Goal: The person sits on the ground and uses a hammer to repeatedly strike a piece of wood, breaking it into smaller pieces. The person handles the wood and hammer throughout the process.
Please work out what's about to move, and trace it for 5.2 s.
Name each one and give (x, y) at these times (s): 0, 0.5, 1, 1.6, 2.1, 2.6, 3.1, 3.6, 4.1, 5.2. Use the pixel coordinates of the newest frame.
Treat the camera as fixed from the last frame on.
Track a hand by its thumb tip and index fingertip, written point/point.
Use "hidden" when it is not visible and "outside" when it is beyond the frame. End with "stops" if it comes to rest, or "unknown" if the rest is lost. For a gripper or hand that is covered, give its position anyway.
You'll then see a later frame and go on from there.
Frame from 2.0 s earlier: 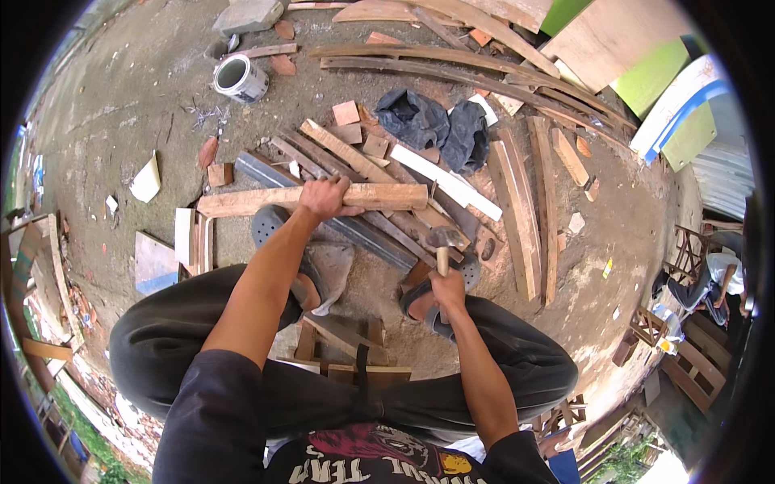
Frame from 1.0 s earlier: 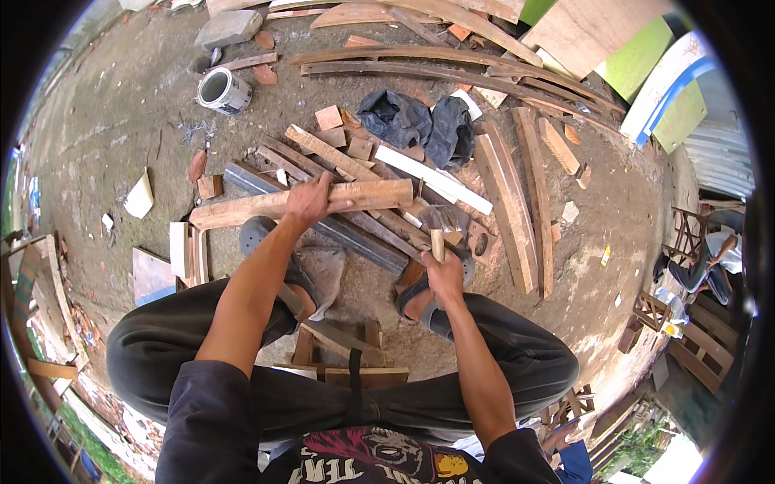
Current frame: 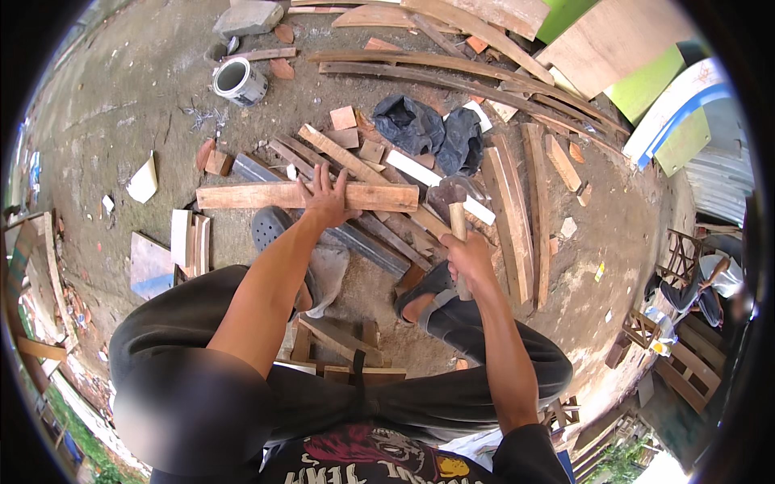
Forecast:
claw hammer with wooden handle: (458, 215) (457, 210) (431, 234) (472, 221) (435, 219) (436, 207) (447, 198) (482, 184) (494, 212) (490, 200)
left hand: (361, 216)/(344, 171) (359, 216)/(341, 168) (356, 214)/(341, 164) (337, 218)/(340, 191) (344, 212)/(340, 180) (346, 214)/(346, 180) (345, 214)/(343, 180) (344, 216)/(342, 181) stops
right hand: (442, 237)/(447, 249) (440, 223)/(441, 236) (419, 252)/(422, 266) (454, 234)/(453, 248) (421, 240)/(429, 244) (424, 227)/(434, 238) (427, 205)/(434, 215) (455, 198)/(459, 213) (463, 217)/(464, 233) (461, 209)/(465, 221)

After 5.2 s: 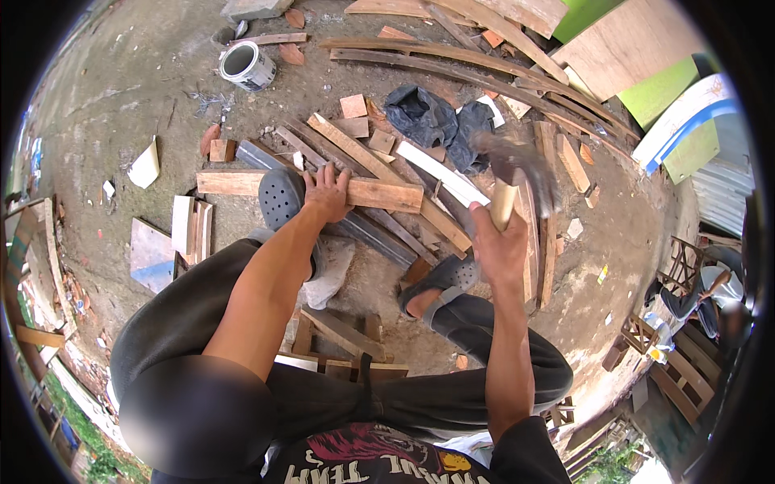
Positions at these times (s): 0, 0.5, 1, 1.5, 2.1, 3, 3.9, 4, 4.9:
claw hammer with wooden handle: (504, 200) (478, 213) (467, 229) (425, 265) (429, 250) (414, 237) (438, 279) (438, 279) (414, 282)
thick wooden beam: (310, 189) (310, 189) (311, 191) (313, 190) (312, 189) (311, 186) (324, 183) (325, 182) (311, 181)
left hand: (351, 209)/(345, 169) (354, 211)/(346, 171) (354, 211)/(346, 171) (355, 206)/(347, 165) (356, 208)/(348, 167) (354, 209)/(349, 168) (394, 203)/(378, 201) (393, 204)/(377, 201) (337, 193)/(324, 155)
right hand: (474, 207)/(477, 220) (454, 225)/(456, 237) (447, 243)/(448, 253) (413, 268)/(416, 274) (416, 253)/(424, 249) (405, 256)/(412, 261) (425, 305)/(431, 309) (423, 304)/(430, 308) (412, 298)/(427, 299)

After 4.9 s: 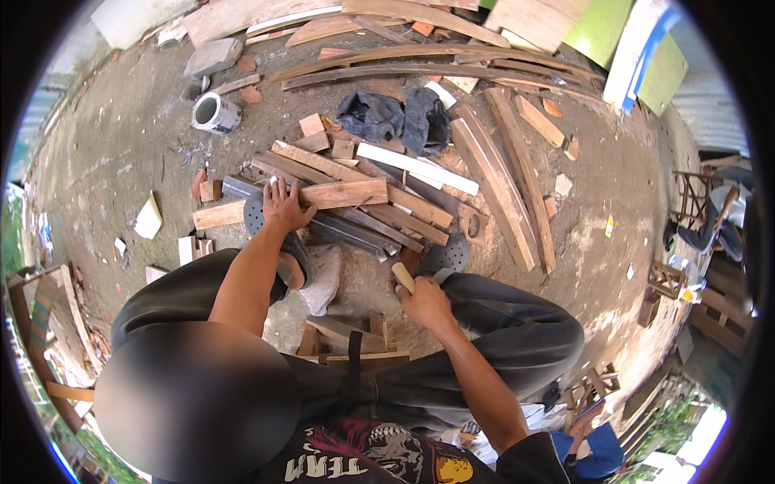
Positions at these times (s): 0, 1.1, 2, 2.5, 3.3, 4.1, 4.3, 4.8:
claw hammer with wooden handle: (400, 272) (335, 233) (331, 244) (353, 226) (343, 247) (410, 228) (447, 262) (456, 235)
thick wooden beam: (291, 202) (296, 204) (295, 202) (297, 200) (303, 195) (306, 191) (302, 192) (287, 199)
left hand: (316, 208)/(297, 177) (318, 211)/(304, 182) (318, 211)/(305, 182) (318, 207)/(304, 178) (321, 205)/(307, 177) (326, 204)/(310, 174) (323, 200)/(317, 174) (305, 198)/(307, 182)
right hand: (400, 287)/(417, 287) (337, 247)/(357, 243) (347, 253)/(364, 246) (356, 242)/(372, 235) (357, 258)/(373, 247) (415, 244)/(434, 242) (450, 277)/(467, 282) (461, 251)/(467, 264)

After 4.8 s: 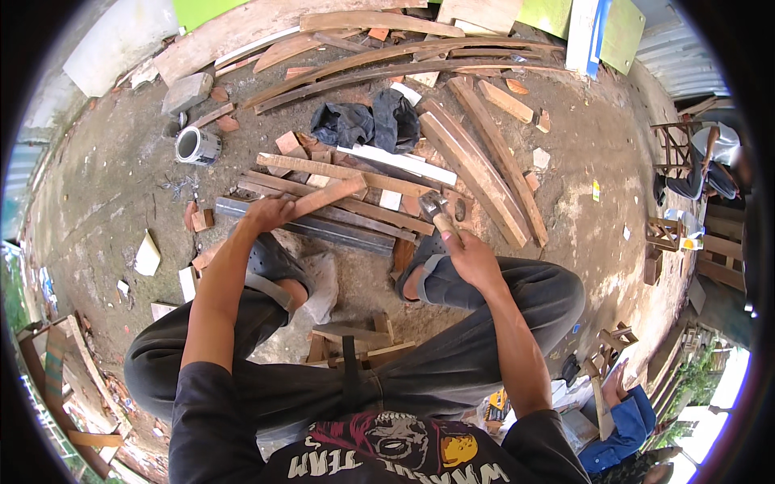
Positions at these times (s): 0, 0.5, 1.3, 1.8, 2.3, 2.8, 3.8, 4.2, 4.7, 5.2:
claw hammer with wooden handle: (443, 221) (441, 228) (432, 241) (406, 214) (380, 163) (380, 158) (366, 174) (375, 186) (339, 189) (372, 178)
thick wooden beam: (281, 215) (290, 213) (289, 227) (288, 228) stops
left hand: (297, 212)/(297, 196) (318, 213)/(304, 190) (329, 227)/(311, 203) (339, 213)/(321, 206) (346, 229)/(324, 203) (347, 229)/(326, 208) (346, 233)/(325, 209) (347, 233)/(324, 212) (347, 232)/(323, 209) (350, 238)/(325, 209)
right hand: (449, 235)/(459, 248) (446, 240)/(457, 252) (440, 252)/(451, 261) (403, 225)/(419, 240) (376, 168)/(382, 193) (375, 168)/(374, 195) (361, 184)/(373, 193) (376, 193)/(395, 201) (347, 194)/(366, 190) (375, 187)/(393, 191)

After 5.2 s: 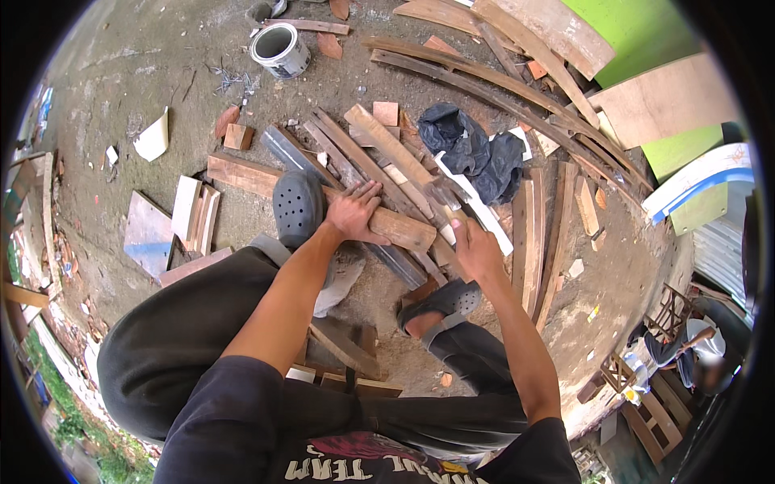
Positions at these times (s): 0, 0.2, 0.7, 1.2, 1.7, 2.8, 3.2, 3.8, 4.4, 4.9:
claw hammer with wooden handle: (453, 213) (433, 214) (416, 215) (416, 232) (523, 313) (513, 298) (508, 296) (499, 303) (497, 304) (476, 308)
left hand: (386, 246)/(376, 199) (388, 243)/(380, 187) (367, 240)/(358, 188) (357, 244)/(359, 195) (412, 230)/(383, 219) (406, 227)/(386, 216) (402, 218)/(382, 213) (423, 248)/(386, 216) (400, 260)/(381, 231) (361, 197)/(329, 165)
right hand: (452, 227)/(462, 237) (432, 223)/(445, 226) (423, 221)/(438, 233) (421, 233)/(436, 249) (521, 327)/(514, 347) (512, 315)/(513, 328) (507, 316)/(510, 329) (497, 322)/(504, 334) (495, 323)/(502, 333) (477, 326)/(490, 334)

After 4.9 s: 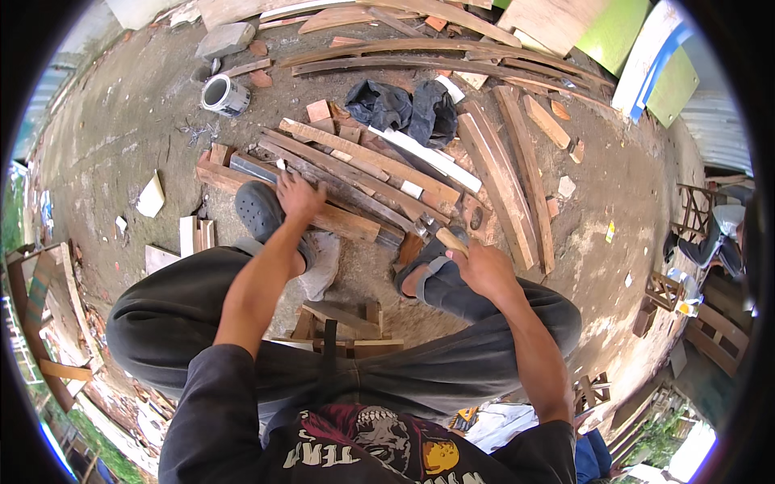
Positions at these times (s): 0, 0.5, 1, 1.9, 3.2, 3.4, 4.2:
claw hammer with wooden handle: (446, 237) (454, 252) (448, 234) (383, 242) (280, 206) (285, 212) (259, 217)
thick wooden beam: (288, 203) (301, 201) (292, 184) (149, 169) (147, 234) (140, 271) (151, 293)
left hand: (324, 185)/(291, 170) (275, 162)/(264, 175) (265, 156)/(245, 171) (152, 140)/(110, 157) (125, 222)/(120, 230) (124, 259)/(119, 269) (144, 285)/(140, 289)
right hand: (451, 254)/(474, 261) (458, 268)/(481, 271) (452, 252)/(475, 255) (394, 275)/(441, 261) (291, 221)/(320, 205) (296, 226)/(323, 208) (267, 234)/(274, 223)

